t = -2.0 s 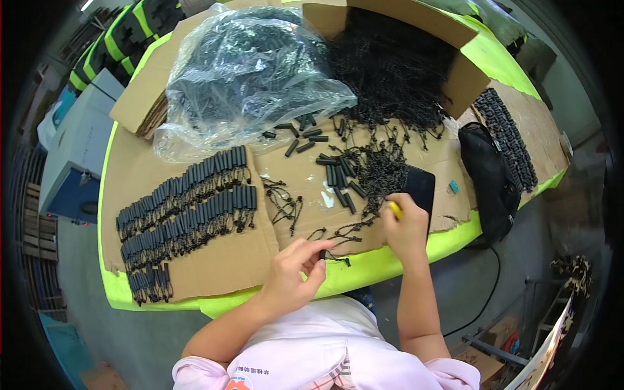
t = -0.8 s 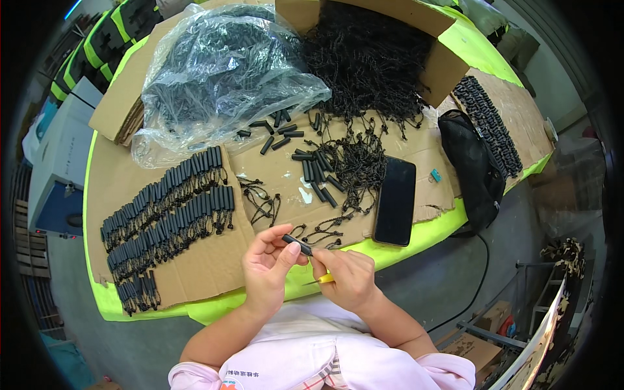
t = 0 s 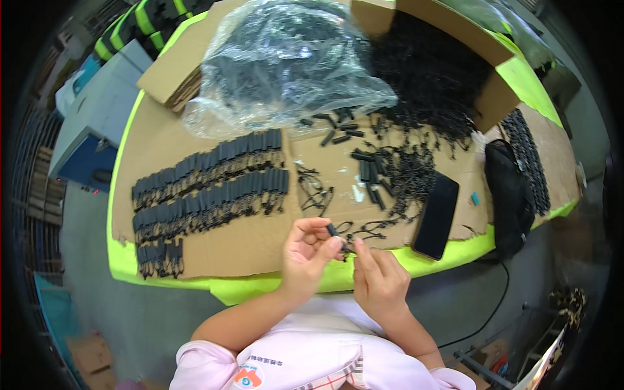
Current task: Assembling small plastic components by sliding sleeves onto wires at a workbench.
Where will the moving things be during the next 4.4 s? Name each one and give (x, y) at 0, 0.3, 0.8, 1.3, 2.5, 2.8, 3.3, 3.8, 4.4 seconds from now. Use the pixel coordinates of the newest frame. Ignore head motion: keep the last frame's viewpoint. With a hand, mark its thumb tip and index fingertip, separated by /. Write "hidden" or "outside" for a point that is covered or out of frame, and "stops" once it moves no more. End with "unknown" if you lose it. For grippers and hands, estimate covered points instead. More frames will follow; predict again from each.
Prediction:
yellow-handled hook tool: (358, 269) (356, 266) (388, 249) (392, 244) (389, 245) stops
black plastic sleeve: (335, 235) (296, 235) (172, 254) (178, 249) (169, 249) stops
left hand: (337, 240)/(325, 220) (304, 243)/(293, 224) (174, 255)/(163, 245) (188, 250)/(175, 241) (139, 261)/(141, 245) (136, 287)/(134, 265) (179, 279)/(171, 276) (176, 272)/(167, 269) (132, 275)/(127, 263)
right hand: (358, 261)/(357, 239) (349, 268)/(352, 244) (377, 247)/(383, 233) (381, 238)/(384, 225) (379, 239)/(380, 226) (377, 238)/(379, 225) stops

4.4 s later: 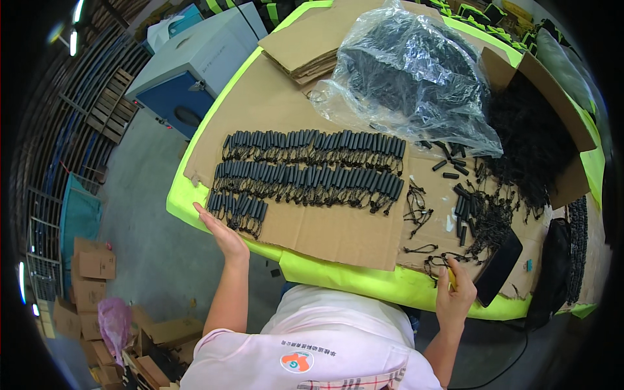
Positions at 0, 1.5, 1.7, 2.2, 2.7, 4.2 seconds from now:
yellow-handled hook tool: (452, 277) (466, 267) (467, 271) (475, 273) (507, 173) (504, 241)
handful of black sleeves: hidden hidden (450, 140) (446, 141) (460, 155) (462, 207)
bunch of black cords: hidden hidden hidden (531, 177) (524, 176) (504, 219)
left hand: (201, 216)/(196, 202) (458, 193)/(453, 162) (447, 145)/(434, 120) (448, 132)/(444, 114) (453, 165)/(456, 156) (427, 212)/(426, 206)
right hand: (445, 270)/(451, 258) (460, 264)/(473, 253) (463, 267)/(474, 257) (471, 270)/(484, 261) (502, 175)/(511, 167) (499, 221)/(505, 216)

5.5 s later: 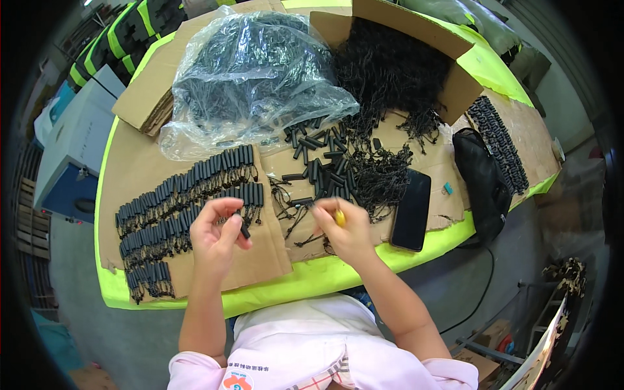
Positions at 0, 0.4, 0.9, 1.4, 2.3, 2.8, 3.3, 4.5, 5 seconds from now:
yellow-handled hook tool: (339, 216) (305, 178) (397, 214) (394, 197) (349, 286) (351, 259) hidden (375, 247) (354, 282)
black plastic sleeve: (242, 226) (241, 249) (273, 250) (288, 244) (319, 245) (321, 244) (312, 244) hidden hidden
black cord loop: hidden hidden hidden (380, 173) (332, 257) (335, 261) (324, 258) hidden hidden
black plastic sleeve: hidden hidden hidden hidden (305, 201) (305, 201) (305, 201) hidden (332, 241)
black cord loop: hidden hidden hidden hidden hidden hidden hidden (360, 257) (347, 255)
left hand: (237, 216)/(237, 203) (237, 243)/(239, 229) (274, 253)/(275, 232) (289, 245)/(288, 225) (315, 245)/(310, 226) (323, 246)/(319, 222) (317, 251)/(306, 237) (305, 202)/(311, 191) (326, 239)/(328, 223)
right hand: (315, 210)/(314, 213) (292, 175)/(295, 160) (382, 196)/(384, 183) (373, 178)/(377, 172) (339, 261)/(340, 258) (334, 263)/(339, 240) (329, 262)/(327, 239) (353, 244)/(353, 239) (337, 269)/(343, 263)

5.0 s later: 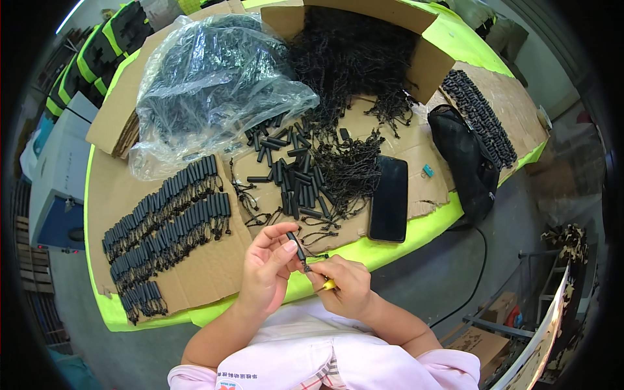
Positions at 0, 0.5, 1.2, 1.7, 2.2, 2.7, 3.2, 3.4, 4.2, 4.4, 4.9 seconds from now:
yellow-handled hook tool: (329, 285) (327, 270) hidden hidden (363, 184) (380, 194) (385, 291) (402, 384) (354, 233) (356, 230) (351, 277)
black plastic sleeve: (295, 246) (297, 248) (279, 246) (172, 267) (168, 278) stops
black cord loop: (315, 258) (306, 263) (293, 260) (225, 280) (172, 292) stops
black plastic sleeve: (258, 179) (258, 179) (258, 179) (258, 179) (258, 179) (264, 177) (266, 211) (263, 232) (260, 251) (263, 253) (289, 246)
black cord loop: hidden hidden hidden hidden hidden hidden hidden hidden hidden (340, 220) (318, 258)
left hand: (291, 244)/(293, 226) (298, 253)/(294, 232) (280, 248)/(267, 234) (177, 272)/(170, 262) (233, 214)/(230, 204) (254, 185)/(257, 173) (270, 217)/(274, 193) (265, 236)/(267, 215) (264, 258)/(262, 238) (270, 259)/(266, 240) (283, 244)/(284, 228)
right hand: (309, 272)/(314, 267) (304, 269)/(304, 267) (305, 263)/(298, 241) (336, 206)/(335, 189) (364, 186)/(366, 183) (367, 187)/(370, 187) (353, 312)/(336, 303) outside (345, 228)/(351, 220) (349, 221)/(353, 213) (322, 266)/(321, 245)

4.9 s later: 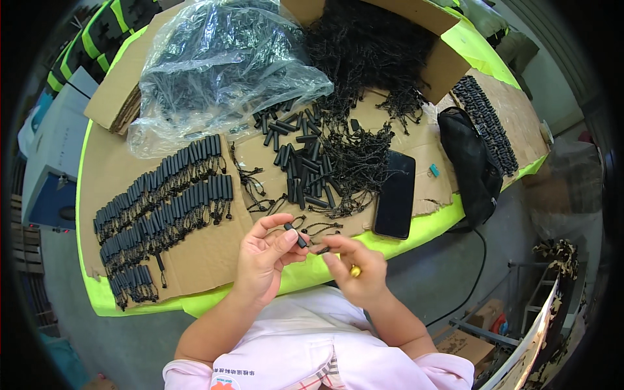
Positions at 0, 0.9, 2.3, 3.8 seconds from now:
yellow-handled hook tool: (355, 271) (335, 276) (328, 255) (351, 216)
black plastic sleeve: (295, 235) (300, 242) (166, 262) (157, 274)
black cord loop: (321, 250) (313, 257) hidden (163, 292)
left hand: (288, 232)/(289, 216) (295, 240)/(290, 222) (179, 264)/(169, 257) (290, 188)/(286, 172)
right hand: (326, 258)/(327, 236) (311, 259)/(316, 250) (321, 257)/(320, 236) (348, 211)/(352, 207)

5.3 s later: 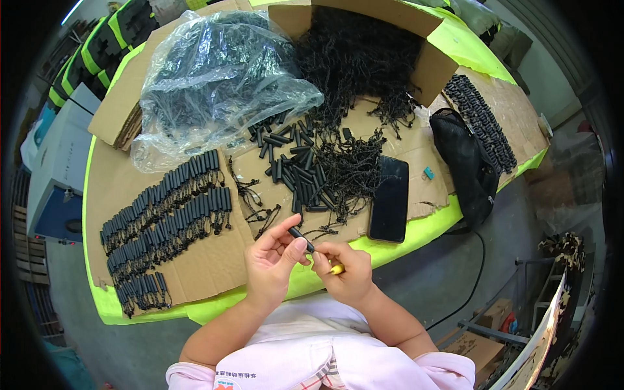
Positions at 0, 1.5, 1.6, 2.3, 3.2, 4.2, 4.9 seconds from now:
yellow-handled hook tool: (336, 270) hidden hidden (354, 217) (333, 265) hidden (289, 256)
black plastic sleeve: (301, 240) (163, 280) stops
black cord loop: (316, 254) hidden hidden (169, 296) stops
black plastic sleeve: hidden hidden hidden hidden (301, 226) (288, 229) (266, 242)
black cord loop: hidden hidden hidden (329, 231) (313, 247) (304, 246) hidden
left hand: (301, 242)/(296, 216) (168, 279)/(161, 268) (167, 274)/(159, 264) (297, 213)/(291, 205) (304, 222)/(302, 212) (288, 224)/(285, 213) (273, 246)/(257, 235)
right hand: (312, 255)/(318, 250) (318, 206)/(313, 195) (317, 206)/(312, 196) (332, 215)/(333, 207) (318, 254)/(321, 243) (316, 253)/(313, 233) (291, 258)/(288, 228)

